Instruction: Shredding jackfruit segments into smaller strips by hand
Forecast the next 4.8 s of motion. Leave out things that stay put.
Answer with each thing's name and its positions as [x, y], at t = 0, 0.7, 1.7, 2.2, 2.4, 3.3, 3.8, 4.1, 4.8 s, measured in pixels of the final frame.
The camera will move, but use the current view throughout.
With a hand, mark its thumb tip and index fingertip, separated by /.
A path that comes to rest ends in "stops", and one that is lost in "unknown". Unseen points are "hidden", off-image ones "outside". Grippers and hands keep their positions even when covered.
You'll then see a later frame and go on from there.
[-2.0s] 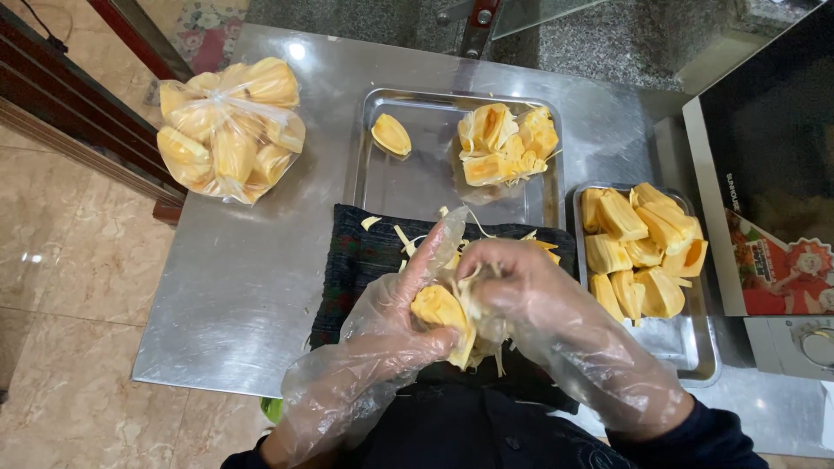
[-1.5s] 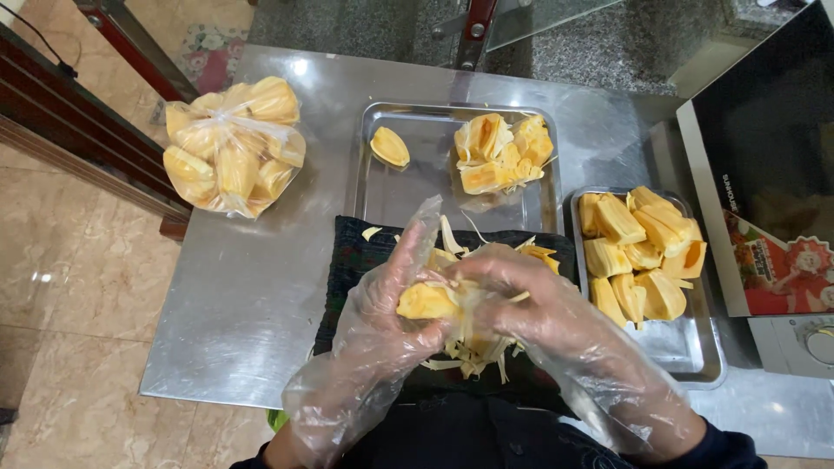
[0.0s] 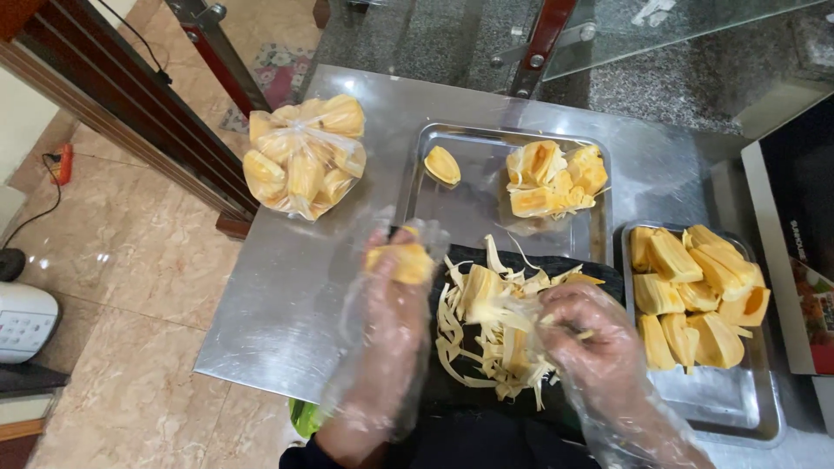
smooth yellow jackfruit segment: [401, 263] [397, 261] [472, 274] [497, 288] [513, 306] [715, 326] [707, 335] stops
left hand: [393, 260]/[386, 231] [386, 256]/[433, 235] [451, 264]/[483, 251] [474, 274]/[492, 259] [501, 306]/[515, 279] [556, 384]/[516, 250] [419, 267]/[355, 215] [403, 279]/[357, 232] [332, 247]/[399, 249]
right hand: [542, 330]/[540, 333] [494, 332]/[493, 318] [503, 369]/[482, 309] [554, 328]/[573, 258] [536, 317]/[530, 288] [694, 340]/[710, 333] [787, 326]/[801, 296] [825, 334]/outside [809, 415]/[813, 408]

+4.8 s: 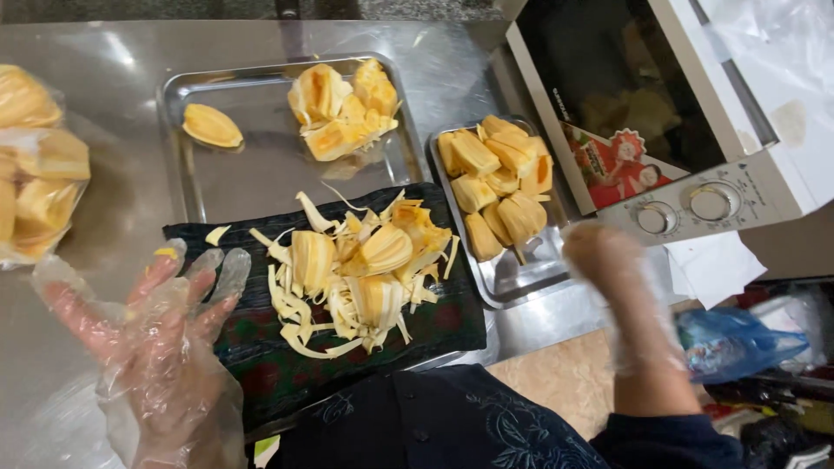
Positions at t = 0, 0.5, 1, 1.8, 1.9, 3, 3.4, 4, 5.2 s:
jackfruit segment with pale fibers: [380, 250] [380, 250] [380, 250] [380, 250] [380, 250] [303, 264] [270, 287] [292, 304] [310, 308]
left hand: [62, 300]/[167, 264] [160, 285]/[172, 252] [199, 304]/[89, 270] [185, 325]/[149, 303] [184, 335]/[182, 311] [253, 315]/[258, 294] [196, 350]/[235, 274] [235, 349]/[252, 292] [249, 328]/[290, 281]
right hand: [597, 249]/[598, 244] [538, 265]/[543, 279] [439, 294]/[417, 257] [397, 315]/[380, 298] [382, 296]/[364, 278] [301, 306]/[270, 251] [333, 320]/[295, 263] [329, 319]/[296, 294] [329, 314]/[325, 318]

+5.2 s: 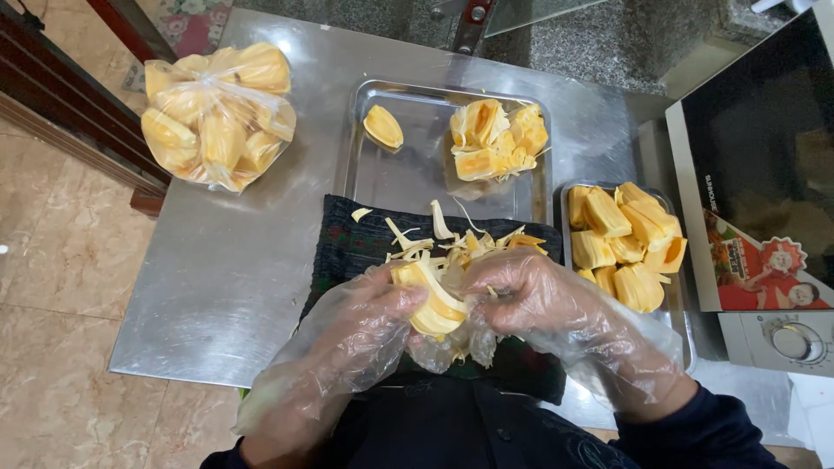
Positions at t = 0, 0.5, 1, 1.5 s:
jackfruit segment with pale fibers: [430, 300] [429, 292] [424, 291] [421, 278]
left hand: [422, 294]/[447, 269] [423, 302]/[435, 260] [428, 305]/[431, 260] [449, 299]/[403, 218]
right hand: [470, 308]/[464, 311] [477, 292]/[468, 287] [456, 296]/[449, 292] [464, 286]/[468, 292]

